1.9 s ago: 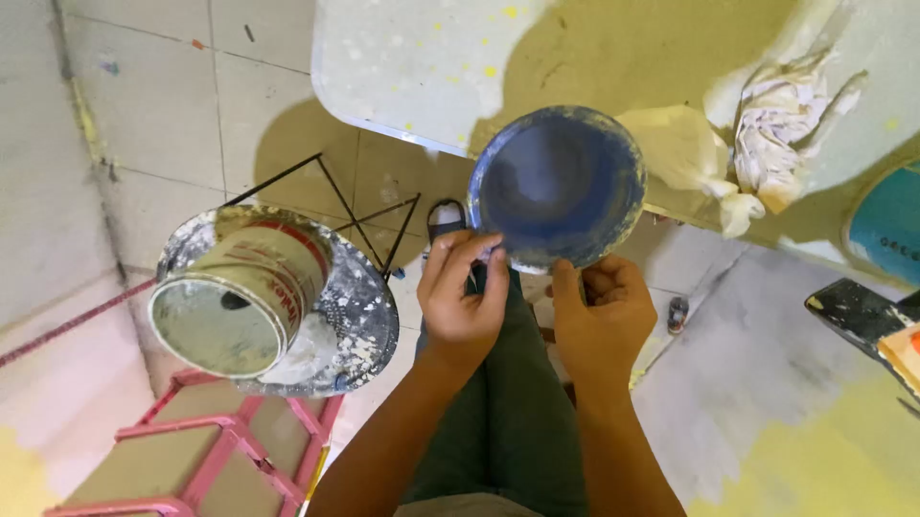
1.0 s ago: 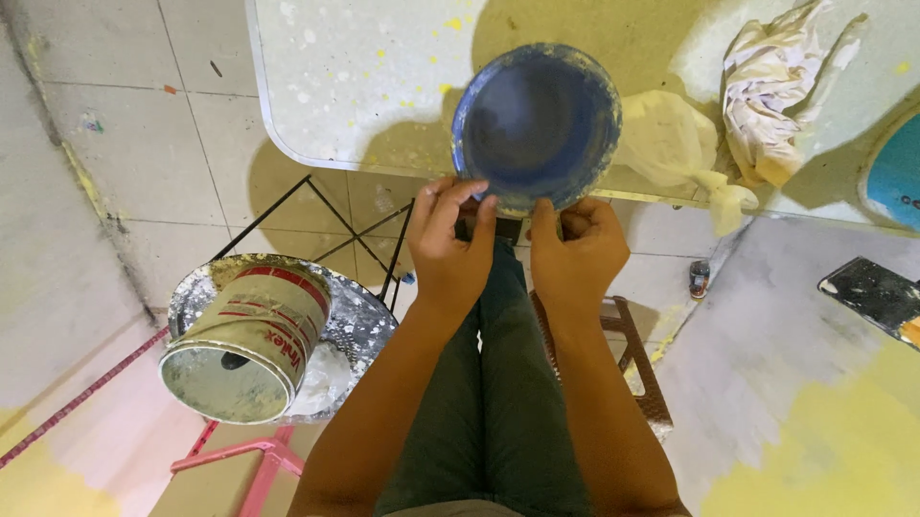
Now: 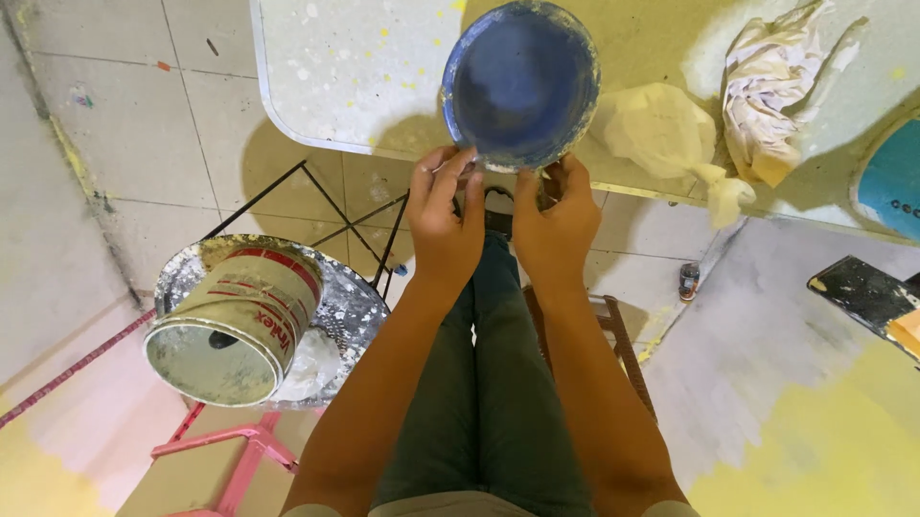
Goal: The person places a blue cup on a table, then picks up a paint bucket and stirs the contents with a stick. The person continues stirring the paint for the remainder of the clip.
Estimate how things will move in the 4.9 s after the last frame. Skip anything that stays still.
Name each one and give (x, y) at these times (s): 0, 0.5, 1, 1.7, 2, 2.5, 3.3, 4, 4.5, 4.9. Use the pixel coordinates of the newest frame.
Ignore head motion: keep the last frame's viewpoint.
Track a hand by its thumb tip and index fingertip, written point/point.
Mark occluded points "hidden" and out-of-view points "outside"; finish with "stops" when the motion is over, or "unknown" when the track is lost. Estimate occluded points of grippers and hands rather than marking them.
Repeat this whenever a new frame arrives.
blue plastic dipper cup: (520, 88) (581, 20) stops
left hand: (476, 173)/(473, 147) (487, 194)/(485, 164) (496, 237)/(485, 189) (427, 299)/(399, 237) (364, 304)/(323, 243) (248, 307)/(186, 256) (220, 338)/(168, 297) (253, 374)/(205, 354) (311, 385)/(263, 371) (312, 351)/(277, 338)
right hand: (525, 170)/(553, 150) (534, 188)/(554, 153) (524, 216)/(539, 164) (465, 253)/(469, 183) (430, 245)/(435, 168) (272, 259)/(238, 166) (217, 320)/(153, 261) (237, 341)/(163, 307) (295, 335)/(230, 304) (318, 293)/(275, 263)

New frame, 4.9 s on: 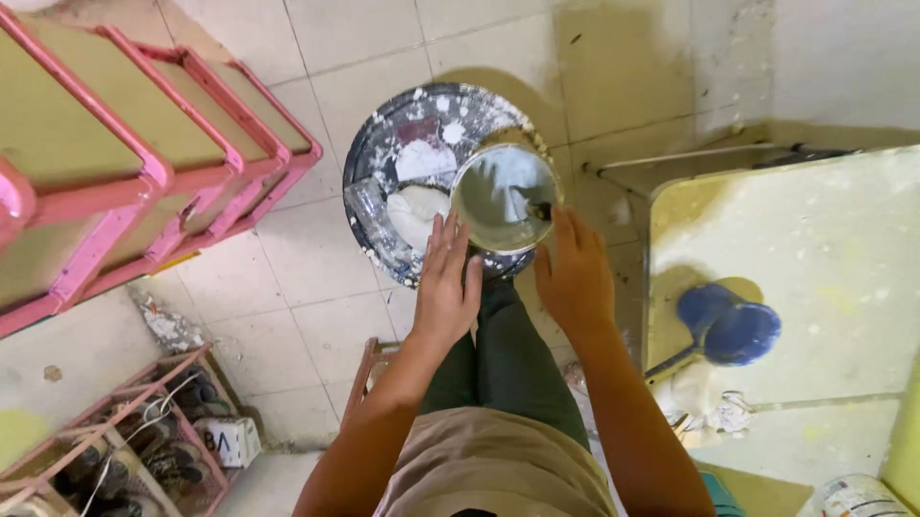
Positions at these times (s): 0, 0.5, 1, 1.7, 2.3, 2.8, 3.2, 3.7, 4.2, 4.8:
white paint bucket with red label: (506, 195) (506, 195) (532, 187) (538, 186) stops
putty knife with dark handle: (533, 208) (524, 196) (533, 162) (522, 177) (514, 177) (513, 179) (523, 197) (521, 185) (519, 173) (501, 207)
left hand: (473, 259)/(467, 221) (468, 176)/(472, 141) (474, 158)/(481, 130) (460, 157)/(478, 134) (466, 165)/(483, 136) stops
right hand: (540, 247)/(557, 206) (530, 220)/(543, 206) (534, 195)/(545, 170) (511, 222)/(522, 184) (509, 218)/(515, 184) (522, 210)/(516, 183) (522, 213)/(530, 210) (496, 215)/(503, 217) (521, 205)/(541, 186) (514, 228)/(515, 228)

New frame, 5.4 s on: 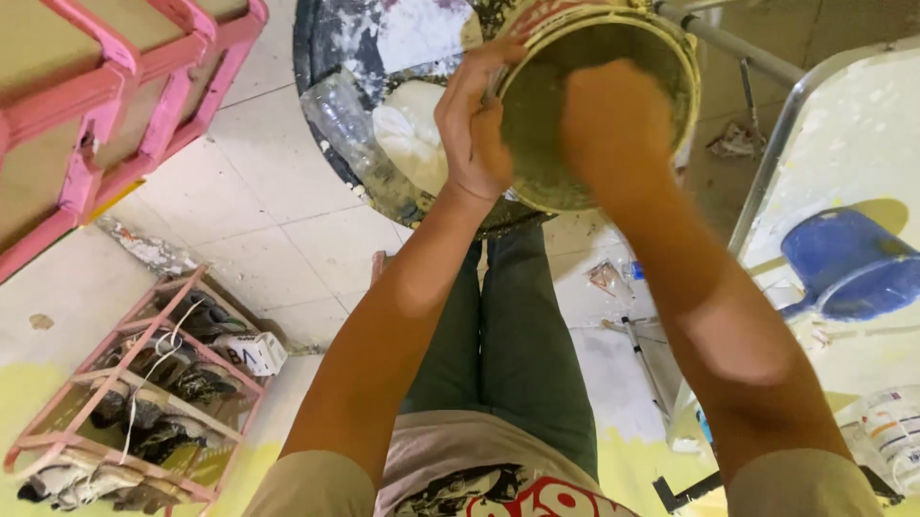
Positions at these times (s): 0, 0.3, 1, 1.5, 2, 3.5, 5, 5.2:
putty knife with dark handle: (551, 125) (556, 116) (556, 125) (563, 127) (563, 114) (563, 94) (571, 86) (569, 79)
right hand: (573, 133)/(580, 123) (569, 143)/(571, 110) (587, 166)/(590, 158) (599, 165)/(600, 169) (586, 169)/(591, 172) (533, 157)/(545, 156) (567, 131)/(588, 95) (547, 132)/(571, 82)

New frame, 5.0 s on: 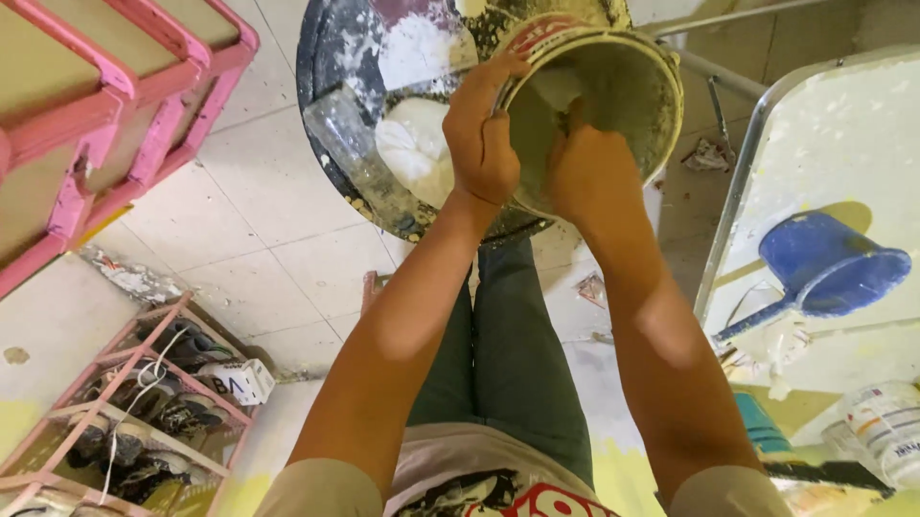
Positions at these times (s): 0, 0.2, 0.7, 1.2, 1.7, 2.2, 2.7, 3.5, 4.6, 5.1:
white paint bucket with red label: (588, 115) (590, 112) (591, 113) (590, 112) (591, 114) (586, 107) (583, 108) (573, 119) (568, 116) (575, 113)
putty knife with dark handle: (562, 101) (559, 94) (551, 101) (548, 107) (552, 109) (581, 117) (542, 157) (544, 159) (581, 101) (551, 121)
right hand: (560, 142)/(578, 109) (541, 144)/(562, 97) (545, 151)/(556, 99) (541, 174)/(556, 107) (558, 167)/(561, 115) (602, 151)/(601, 145) (559, 160)/(570, 165) (579, 178)/(583, 182) (601, 131)/(609, 128) (554, 146)/(564, 128)

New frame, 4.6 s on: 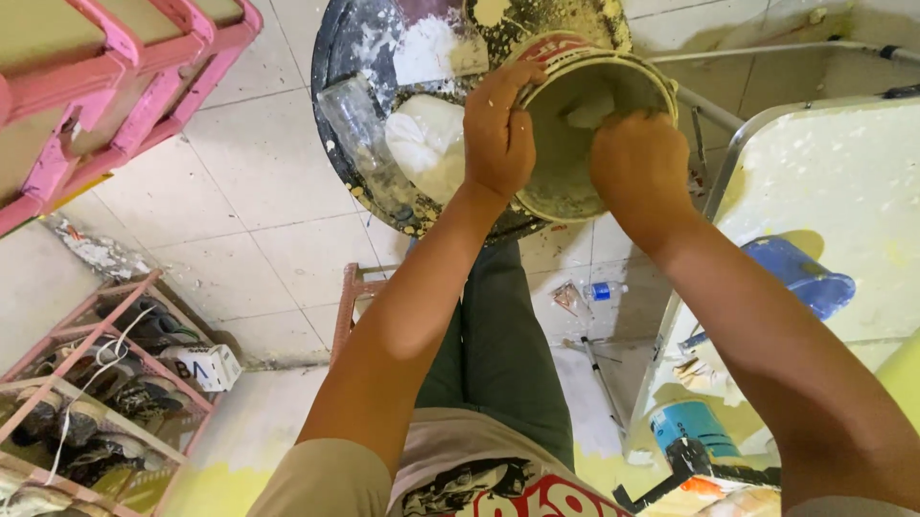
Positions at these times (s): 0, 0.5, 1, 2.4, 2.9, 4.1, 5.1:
white paint bucket with red label: (591, 126) (597, 124) (604, 125) (572, 107) (569, 96) (569, 96) (582, 95)
putty knife with dark handle: (595, 115) (564, 130) (571, 120) (533, 86) (545, 94) (560, 112) hidden
left hand: (512, 111)/(536, 75) (510, 110)/(540, 74) (510, 107)/(542, 73) (487, 88)/(483, 56) (483, 87)/(481, 50) (487, 89)/(484, 54) (473, 104)/(494, 54)
right hand: (612, 144)/(618, 142) (565, 154)/(576, 138) (577, 163)/(578, 158) (540, 134)/(543, 107) (566, 141)/(568, 141) (590, 144)/(592, 142) (547, 139)/(554, 141)

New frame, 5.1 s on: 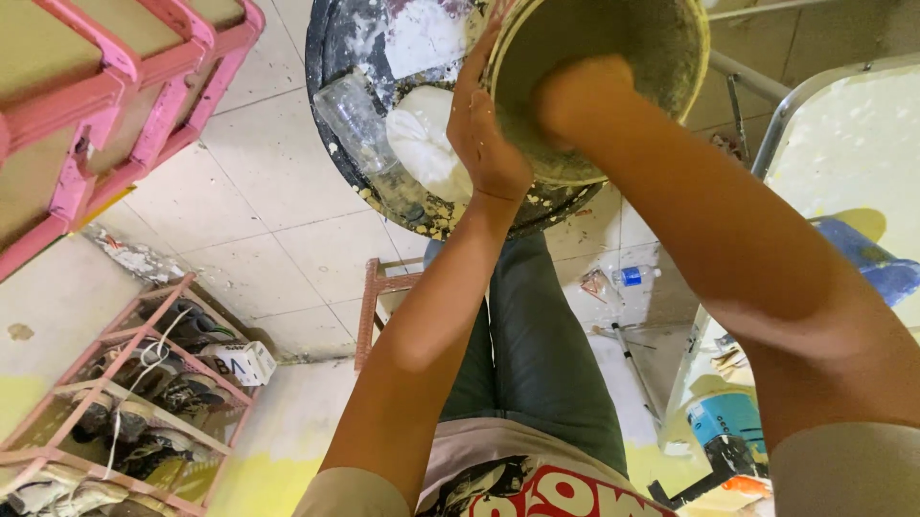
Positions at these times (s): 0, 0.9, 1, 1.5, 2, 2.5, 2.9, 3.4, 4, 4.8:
white paint bucket with red label: (597, 75) (601, 71) (600, 71) (601, 72) (604, 72) (607, 65) (606, 71) (602, 65) (589, 74) (629, 80)
putty knife with dark handle: hidden hidden hidden (540, 114) (569, 115) hidden hidden hidden hidden (607, 55)
left hand: (475, 94)/(496, 37) (476, 96)/(502, 44) (475, 98)/(498, 44) (477, 96)/(497, 46) (476, 96)/(498, 45) (480, 91)/(508, 39) (470, 96)/(493, 41) (475, 88)/(498, 37) (495, 74)/(513, 33) (533, 18)/outside
right hand: (560, 125)/(568, 126) (553, 101)/(559, 102) (552, 95)/(559, 97) (584, 113)/(590, 111) (621, 125)/(617, 112) (572, 141)/(585, 128) (587, 160)/(589, 158) (555, 130)/(569, 128) (549, 123)/(553, 115) (599, 107)/(622, 66)

